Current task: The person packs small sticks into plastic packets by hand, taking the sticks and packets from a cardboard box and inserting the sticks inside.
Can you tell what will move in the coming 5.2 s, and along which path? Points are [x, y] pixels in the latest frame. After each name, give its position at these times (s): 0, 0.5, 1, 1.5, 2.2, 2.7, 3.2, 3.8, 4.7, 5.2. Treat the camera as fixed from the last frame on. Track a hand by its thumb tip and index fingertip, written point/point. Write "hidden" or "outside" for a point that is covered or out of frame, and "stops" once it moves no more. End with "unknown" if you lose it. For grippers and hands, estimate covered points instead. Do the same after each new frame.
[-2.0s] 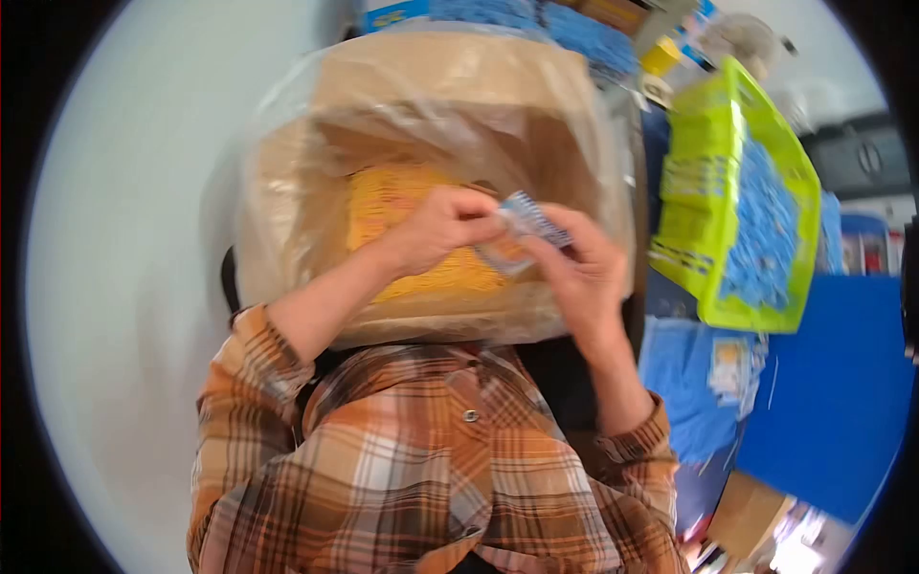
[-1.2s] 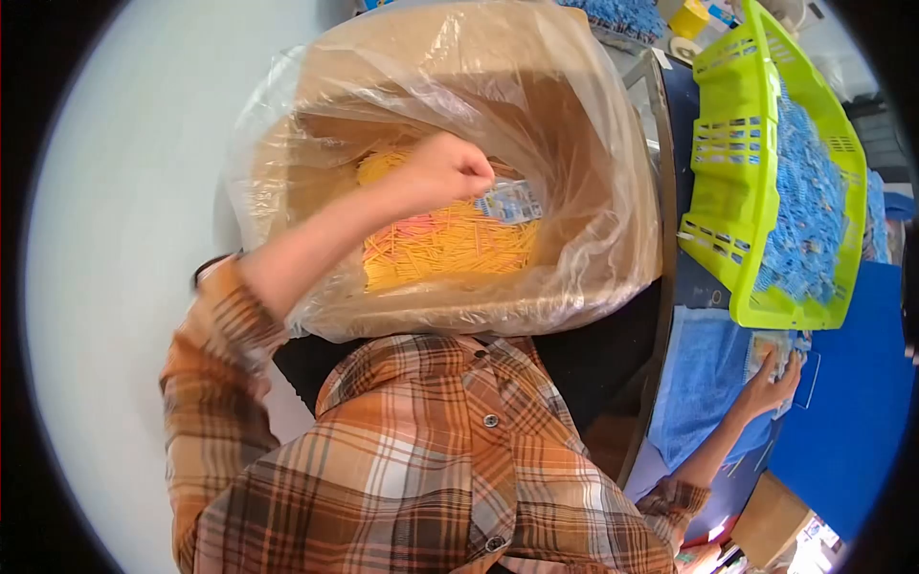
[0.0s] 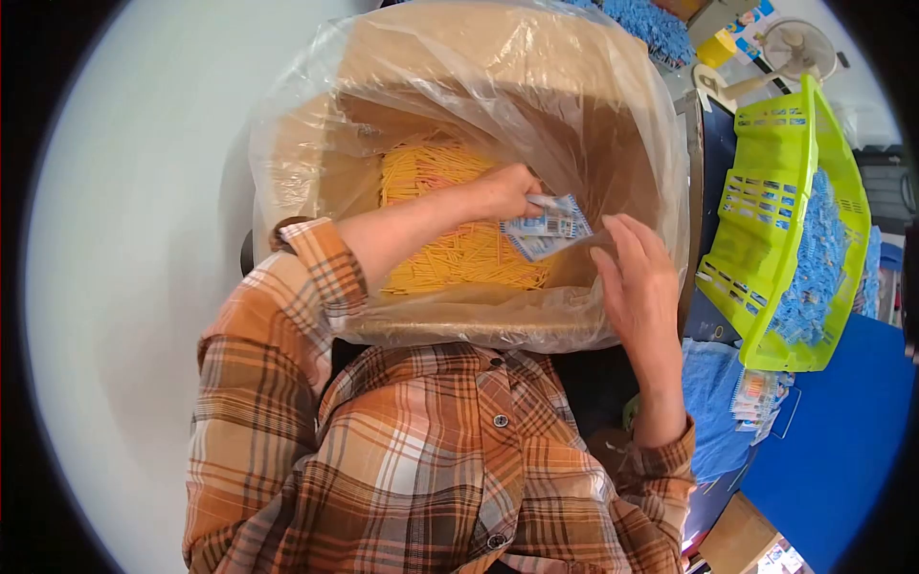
small blue and clear plastic packet: [547, 220] [462, 98] [412, 71] [433, 157] [471, 207] [479, 207] [474, 158] [470, 152] [485, 169] [483, 158]
bundle of yellow sticks: hidden hidden hidden hidden hidden [466, 130] [537, 164] [525, 284] [515, 156] [468, 170]
left hand: [536, 214]/[533, 211] [428, 89]/[427, 97] [367, 78]/[383, 79] [400, 140]/[407, 140] [460, 187]/[464, 182] [460, 191]/[460, 185] [445, 146]/[456, 155] [441, 141]/[457, 148] [453, 167]/[462, 159] [452, 149]/[466, 153]
right hand: [607, 253]/[614, 223] [484, 182]/[498, 165] [413, 196]/[409, 188] [425, 176]/[425, 168] [429, 147]/[438, 136] [438, 127]/[457, 133] [524, 112]/[540, 131] [508, 267]/[523, 266] [506, 96]/[522, 128] [478, 104]/[504, 104]

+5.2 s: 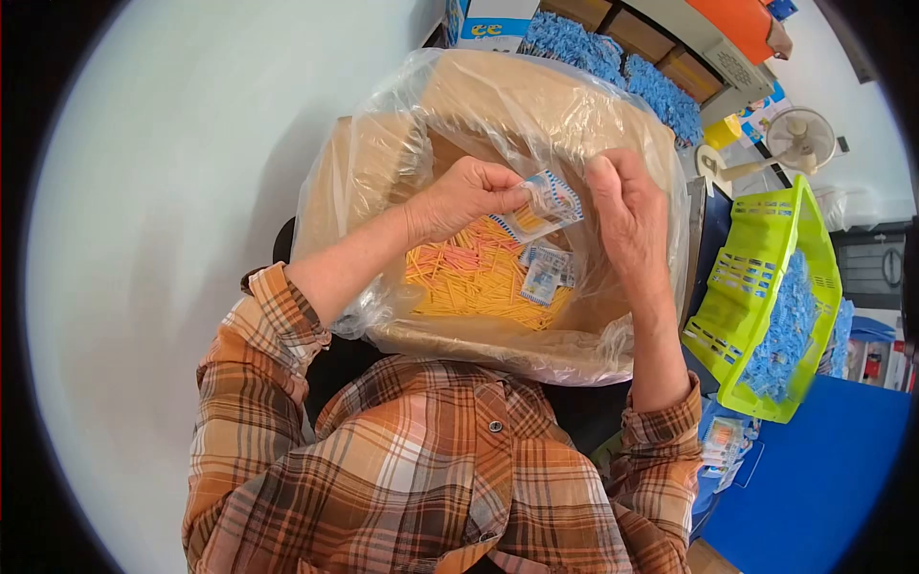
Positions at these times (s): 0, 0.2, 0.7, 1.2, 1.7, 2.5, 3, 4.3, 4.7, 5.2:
small blue and clear plastic packet: [538, 208] [545, 227] [717, 451] [718, 445] [720, 440] [720, 440] [720, 440] [720, 440] [720, 440] hidden
small blue and clear plastic packet: hidden hidden [589, 277] [558, 269] [560, 271] [483, 138] [485, 136] [533, 249] [527, 219] [543, 239]
bundle of yellow sticks: [534, 217] [539, 238] [717, 453] hidden hidden hidden hidden hidden hidden hidden
bundle of pink and yellow sticks: hidden hidden hidden hidden hidden hidden hidden [539, 217] [548, 329] [574, 235]
left hand: [528, 196]/[534, 202] [539, 219]/[544, 220] [560, 287]/[553, 270] [539, 286]/[541, 247] [537, 276]/[536, 268] [468, 141]/[465, 143] [471, 140]/[468, 145] [519, 237]/[520, 238] [513, 213]/[516, 212] [523, 244]/[536, 233]
right hand: [574, 171]/[586, 174] [563, 227]/[576, 214] [731, 457]/[738, 450] [734, 451]/[750, 449] [671, 390]/[680, 381] [438, 232]/[439, 219] [432, 235]/[433, 230] [538, 198]/[548, 209] [529, 301]/[545, 303] [574, 184]/[581, 216]

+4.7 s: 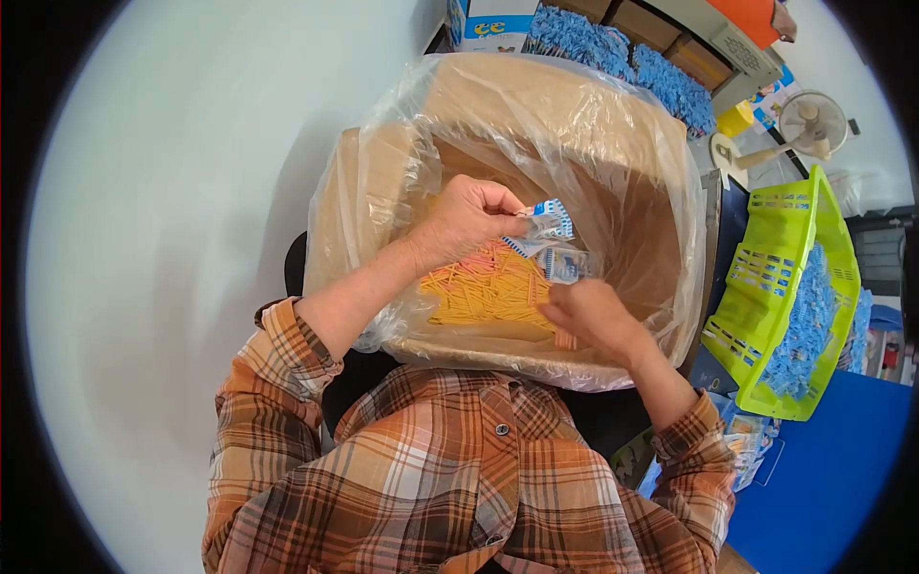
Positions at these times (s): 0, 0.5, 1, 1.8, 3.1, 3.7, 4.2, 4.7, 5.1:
small blue and clear plastic packet: [538, 230] [555, 251] [548, 239] [709, 457] [737, 436] stops
small blue and clear plastic packet: hidden hidden hidden hidden [569, 263] [560, 192] [512, 104] [520, 105] [507, 243]
bundle of pink and yellow sticks: [566, 336] [587, 244] [576, 234] [707, 460] hidden hidden hidden hidden hidden
left hand: [525, 221]/[528, 220] [536, 254]/[548, 242] [537, 240]/[543, 236] [529, 260]/[524, 255] [567, 257]/[570, 247] [551, 185]/[541, 189] [496, 98]/[504, 106] [499, 103]/[506, 114] [503, 219]/[498, 220]
right hand: [545, 308]/[562, 309] [584, 191]/[593, 223] [555, 179]/[578, 189] [723, 451]/[726, 446] [736, 442]/[745, 432] [566, 288]/[570, 283] [467, 225]/[463, 217] [450, 224]/[449, 209] [533, 218]/[530, 207]

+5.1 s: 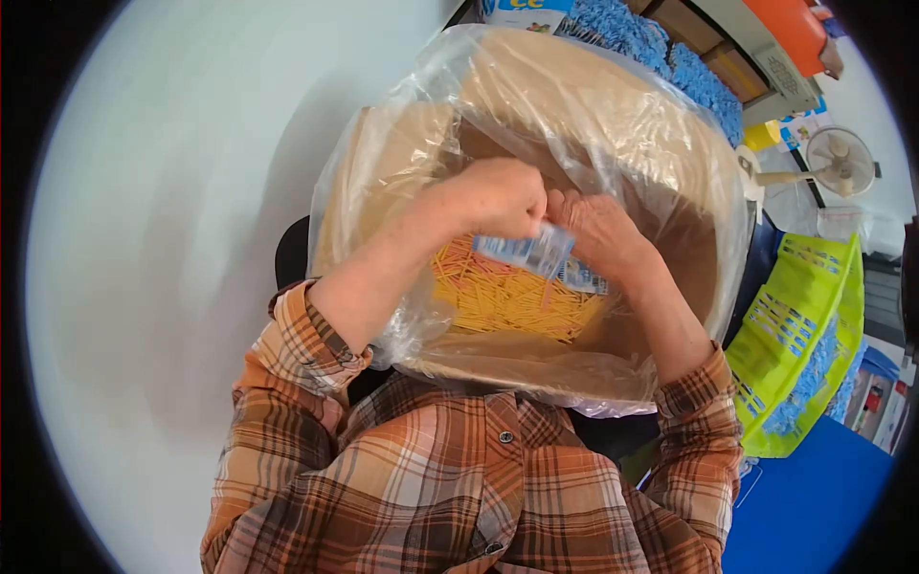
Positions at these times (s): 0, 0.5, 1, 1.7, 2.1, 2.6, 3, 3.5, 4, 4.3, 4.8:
small blue and clear plastic packet: [526, 248] [578, 264] [588, 212] [587, 218] [598, 231] [596, 222] [585, 222] [705, 469] [721, 471] stops
bundle of yellow and pink sticks: hidden [607, 202] [669, 245] [574, 361] [650, 251] [631, 220] [581, 240] [710, 477] hidden hidden hidden
left hand: [524, 221]/[519, 221] [578, 251]/[576, 247] [583, 203]/[580, 215] [586, 204]/[588, 209] [587, 225]/[596, 217] [588, 225]/[594, 223] [590, 218]/[592, 221] [597, 252]/[591, 247] [572, 269]/[580, 252] [578, 270]/[589, 251] [577, 250]/[579, 246]
right hand: [557, 223]/[555, 209] [591, 192]/[600, 190] [670, 200]/[675, 229] [571, 329]/[584, 340] [660, 185]/[651, 223] [632, 173]/[647, 190] [609, 236]/[626, 214] [720, 479]/[732, 475] [722, 471]/[736, 467] [715, 479]/[723, 474] [697, 463]/[705, 460]

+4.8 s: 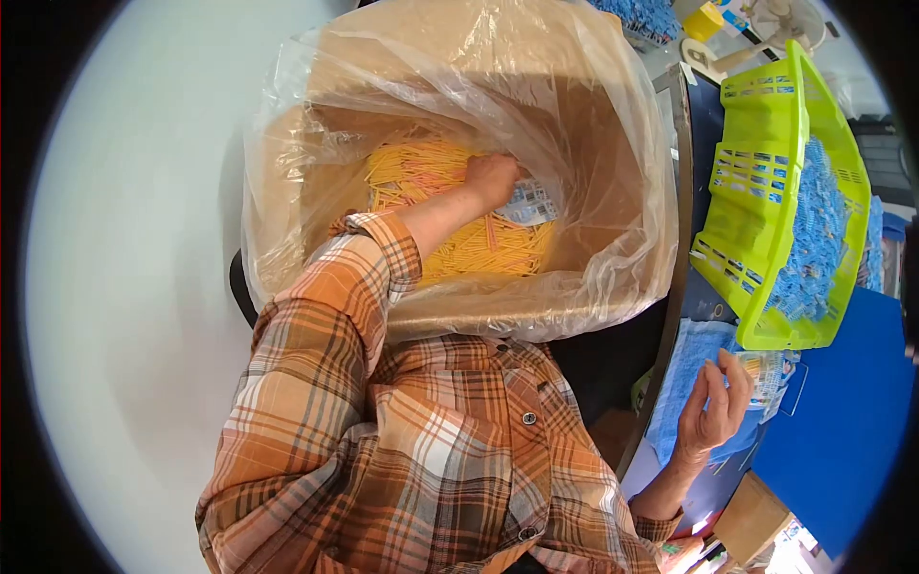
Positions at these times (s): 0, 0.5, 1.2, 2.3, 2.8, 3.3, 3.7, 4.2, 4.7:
small blue and clear plastic packet: [526, 199] [469, 171] [339, 63] [457, 241] [483, 231] [481, 227] [488, 191] [487, 198] [586, 308]
bundle of yellow sticks: hidden hidden hidden [476, 192] [473, 164] [498, 154] [561, 184] [521, 148] [580, 315]
left hand: [511, 182]/[513, 178] [468, 154]/[463, 154] [331, 63]/[342, 68] [456, 225]/[454, 224] [478, 216]/[481, 209] [482, 208]/[483, 206] [472, 186]/[478, 179] [478, 189]/[489, 185] [480, 191]/[494, 183]
right hand: [703, 369]/[710, 364] [491, 158]/[508, 148] [386, 177]/[383, 167] [477, 199]/[468, 175] [468, 135]/[483, 120] [465, 134]/[485, 143] [544, 113]/[569, 150] [488, 125]/[516, 136] [609, 322]/[620, 301]

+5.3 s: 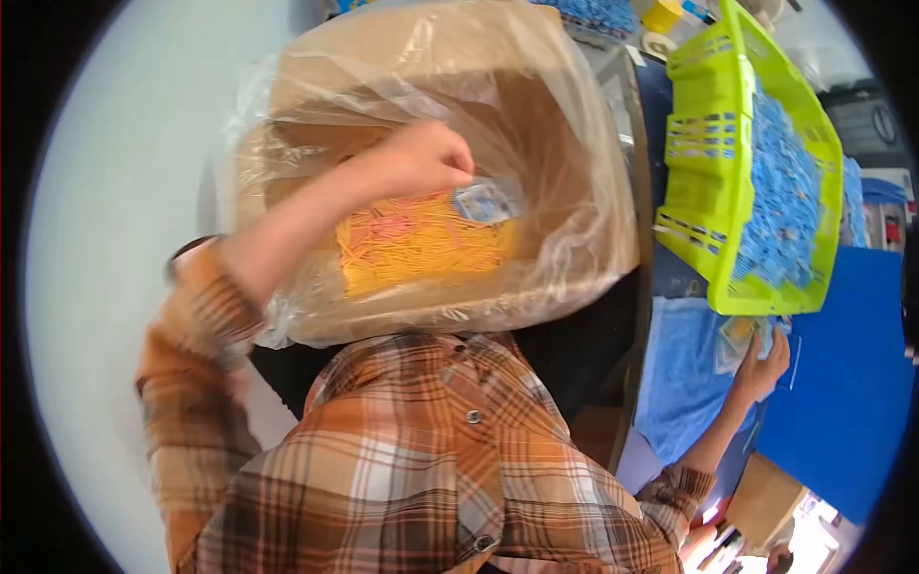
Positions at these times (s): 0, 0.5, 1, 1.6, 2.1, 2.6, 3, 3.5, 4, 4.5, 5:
small blue and clear plastic packet: [487, 201] [494, 204] [491, 201] [385, 146] [289, 86] [295, 88] [370, 208] [345, 203] [354, 191] [347, 184] [353, 204]
bundle of yellow sticks: hidden hidden hidden hidden hidden hidden hidden [336, 155] [330, 145] [319, 140] [338, 155]
few loose pink and yellow sticks: hidden hidden hidden hidden hidden hidden hidden [391, 185] [373, 137] [370, 152] [370, 130]
left hand: [465, 185]/[464, 174] [488, 206]/[487, 185] [473, 188]/[480, 183] [375, 126]/[373, 137] [272, 93]/[288, 92] [279, 90]/[294, 92] [371, 182]/[366, 180] [332, 192]/[334, 190] [341, 182]/[345, 176] [333, 175]/[337, 170] [344, 191]/[348, 185]
right hand: [758, 335]/[776, 329] [733, 351]/[742, 339] [691, 333]/[696, 325] [391, 129]/[406, 127] [338, 175]/[331, 164] [370, 164]/[358, 154] [395, 167]/[390, 154] [372, 199]/[376, 188] [342, 155]/[347, 153] [379, 146]/[381, 146] [352, 152]/[351, 154]

